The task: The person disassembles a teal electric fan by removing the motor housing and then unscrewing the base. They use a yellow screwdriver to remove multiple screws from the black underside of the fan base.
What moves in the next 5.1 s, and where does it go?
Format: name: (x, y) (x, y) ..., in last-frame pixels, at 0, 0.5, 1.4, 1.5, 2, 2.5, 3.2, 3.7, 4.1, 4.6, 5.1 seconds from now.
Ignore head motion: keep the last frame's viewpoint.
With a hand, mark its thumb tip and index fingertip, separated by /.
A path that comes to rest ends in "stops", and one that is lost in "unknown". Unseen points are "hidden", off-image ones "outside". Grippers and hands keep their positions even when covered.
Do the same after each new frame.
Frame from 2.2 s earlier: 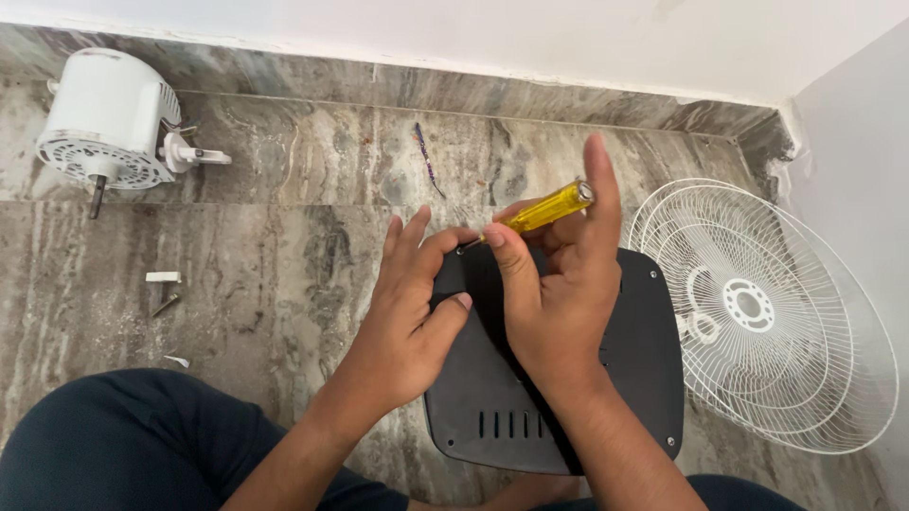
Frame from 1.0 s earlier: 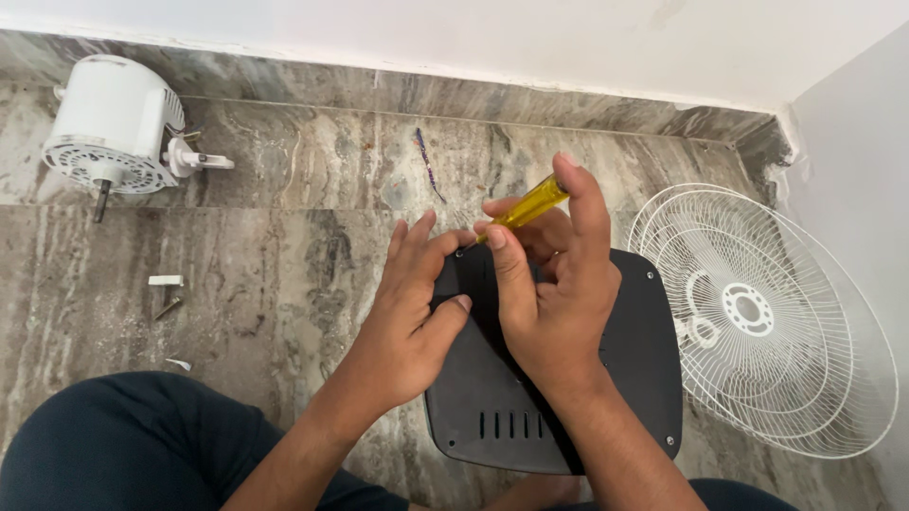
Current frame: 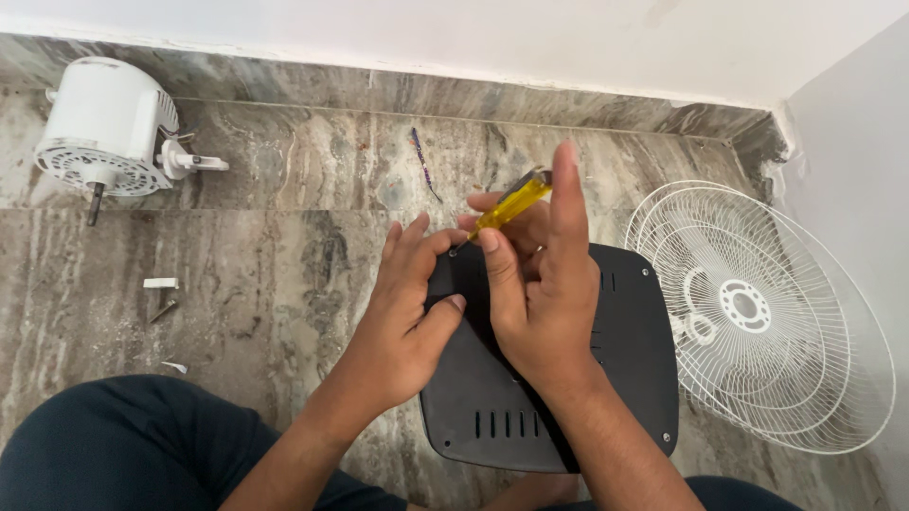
yellow screwdriver: (507, 209) (509, 212) (500, 215) (500, 215) (511, 210) (506, 210) (460, 224) (507, 238) (492, 234) (488, 242) (493, 236)
black and teal fan base: (550, 355) (552, 355) (550, 358) (550, 357) (551, 356) (548, 358) (436, 311) (515, 314) (528, 315) stops
small silver screw: (452, 253) (453, 254) (454, 256) (456, 255) (468, 259) (461, 264) (432, 259) (415, 255) (417, 259) (417, 255) (419, 252)
left hand: (457, 304)/(456, 236) (455, 305)/(454, 236) (454, 306)/(452, 235) (457, 305)/(455, 236) (454, 307)/(458, 240) (452, 308)/(455, 249) (456, 304)/(448, 253) (419, 261)/(422, 232) (423, 268)/(429, 236) (433, 272)/(433, 233) (433, 268)/(435, 232)
right hand: (491, 231)/(564, 153) (484, 232)/(548, 159) (476, 244)/(545, 166) (477, 242)/(542, 172) (491, 238)/(559, 171) (481, 236)/(550, 175) (440, 241)/(473, 187) (483, 248)/(552, 209) (468, 246)/(536, 207) (464, 256)/(533, 219) (465, 251)/(539, 215)

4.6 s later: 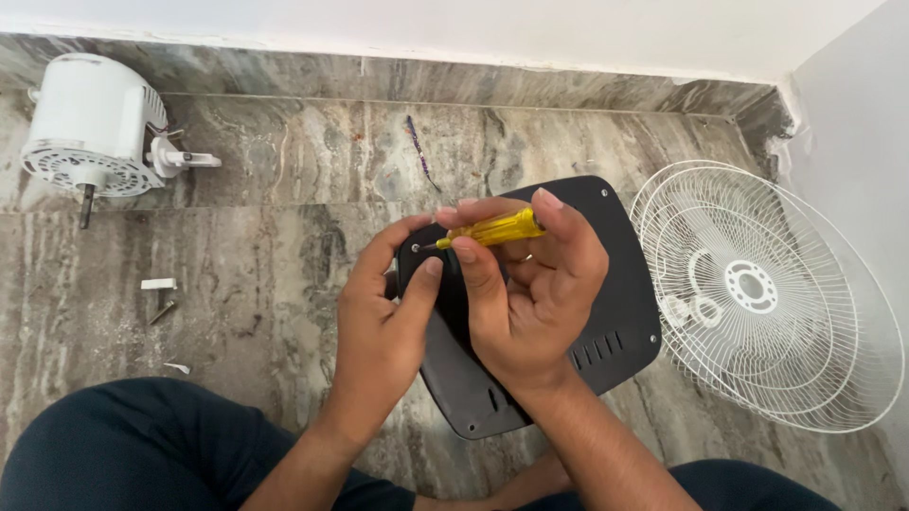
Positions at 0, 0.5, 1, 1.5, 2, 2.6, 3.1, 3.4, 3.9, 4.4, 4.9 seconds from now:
yellow screwdriver: (487, 231) (493, 225) (477, 224) (476, 222) (459, 230) (462, 222) (472, 225) (457, 224) (464, 219) stops
right hand: (463, 246)/(534, 207) (464, 241)/(539, 203) (471, 246)/(524, 196) (466, 250)/(520, 186) (447, 248)/(494, 196) (455, 245)/(503, 185) (450, 242)/(508, 186) (444, 245)/(488, 192) (451, 239)/(495, 188) (442, 243)/(512, 183) (424, 250)/(515, 192)

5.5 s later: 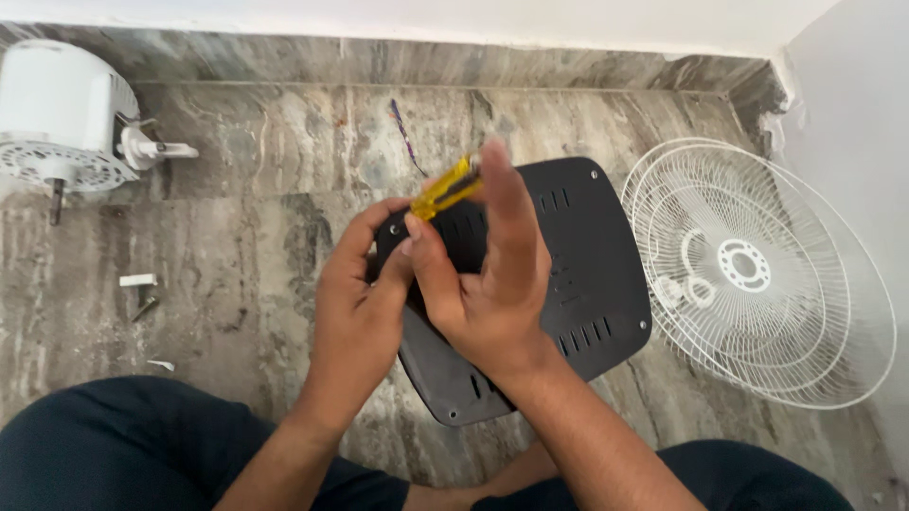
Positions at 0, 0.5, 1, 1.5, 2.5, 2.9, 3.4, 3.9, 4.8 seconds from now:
right hand: (416, 227)/(497, 158) (411, 223)/(480, 160) (428, 223)/(497, 160) (425, 222)/(494, 160) (417, 225)/(503, 148) (416, 231)/(488, 156) (424, 228)/(479, 174) (421, 224)/(487, 165) (435, 225)/(502, 171)

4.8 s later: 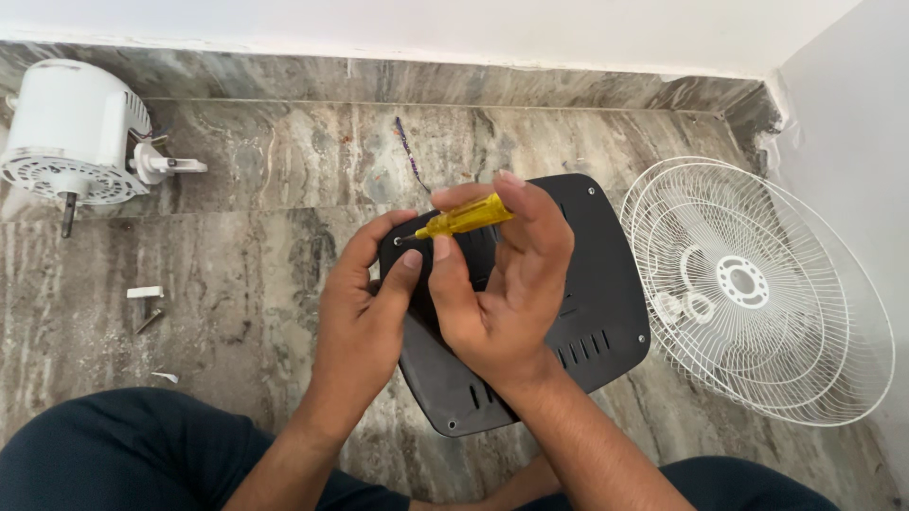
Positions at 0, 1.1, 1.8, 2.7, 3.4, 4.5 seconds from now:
yellow screwdriver: (463, 219) (453, 224) (455, 215) (449, 221) (444, 229) (458, 214)
left hand: (413, 254)/(416, 218) (416, 255)/(419, 219) (413, 256)/(397, 231) stops
right hand: (441, 242)/(505, 192) (434, 241)/(489, 189) (429, 236)/(498, 182) (428, 244)/(486, 191) (419, 246)/(478, 197) (435, 240)/(501, 182)

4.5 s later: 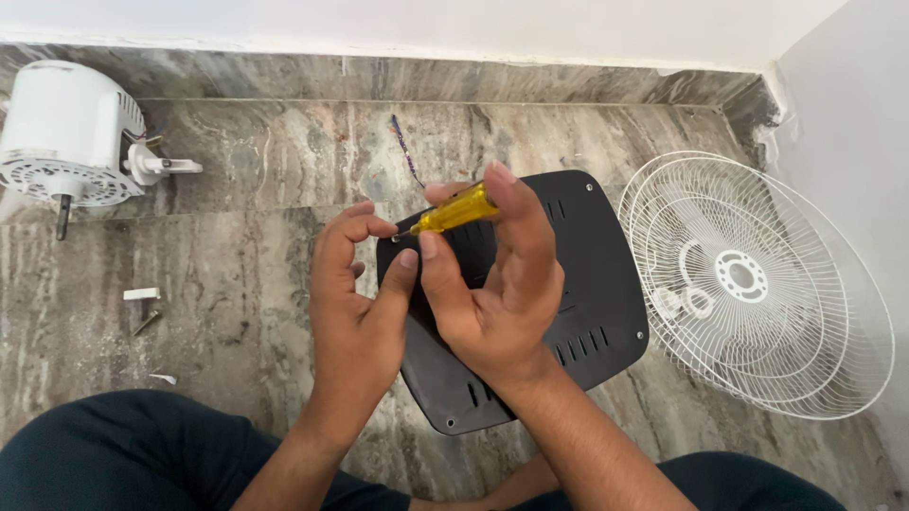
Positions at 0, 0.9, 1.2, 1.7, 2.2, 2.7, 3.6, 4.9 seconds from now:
yellow screwdriver: (453, 213) (448, 213) (451, 214) (455, 218) (462, 221) (466, 221) (464, 212) (462, 235)
right hand: (430, 239)/(495, 180) (430, 236)/(496, 171) (429, 241)/(500, 186) (432, 246)/(503, 190) (442, 245)/(515, 189) (446, 246)/(516, 193) (448, 235)/(518, 179) (444, 252)/(512, 197)

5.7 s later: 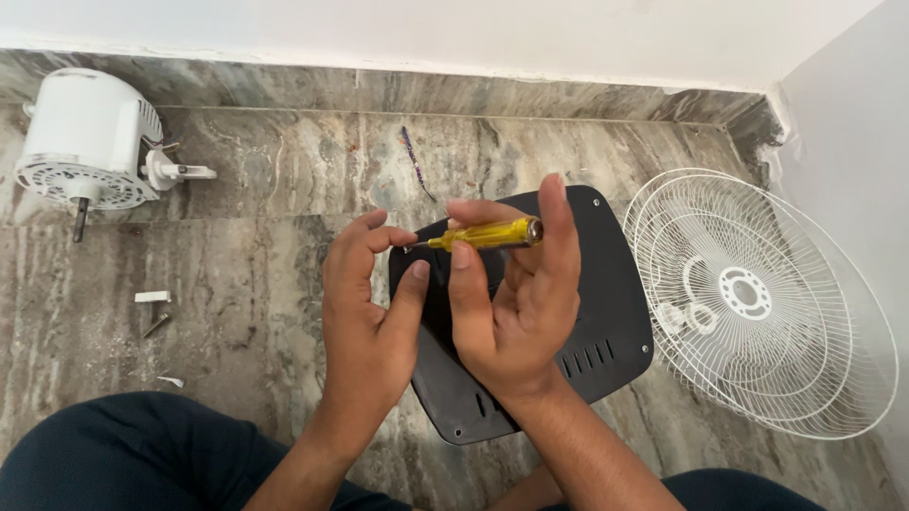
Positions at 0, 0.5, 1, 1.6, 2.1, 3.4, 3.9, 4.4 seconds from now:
yellow screwdriver: (481, 236) (482, 241) (484, 244) (484, 246) (490, 254) (486, 260) (497, 236) (534, 306)
black and teal fan base: (521, 311) (521, 312) (521, 312) (521, 311) (521, 311) (519, 324) (518, 338) (524, 360)
small silver screw: (406, 248) (407, 251) (407, 253) (405, 248) (406, 256) (393, 250) (398, 258) (440, 285)
left hand: (421, 271)/(409, 244) (421, 270)/(404, 245) (421, 270)/(409, 250) (419, 270)/(411, 241) (412, 269)/(411, 252) (412, 246)/(392, 240) (417, 263)/(393, 253) (447, 293)/(431, 283)
right hand: (460, 254)/(547, 188) (458, 253)/(547, 194) (449, 249)/(543, 191) (458, 253)/(539, 195) (468, 263)/(545, 201) (467, 270)/(547, 217) (503, 224)/(562, 158) (537, 303)/(560, 230)

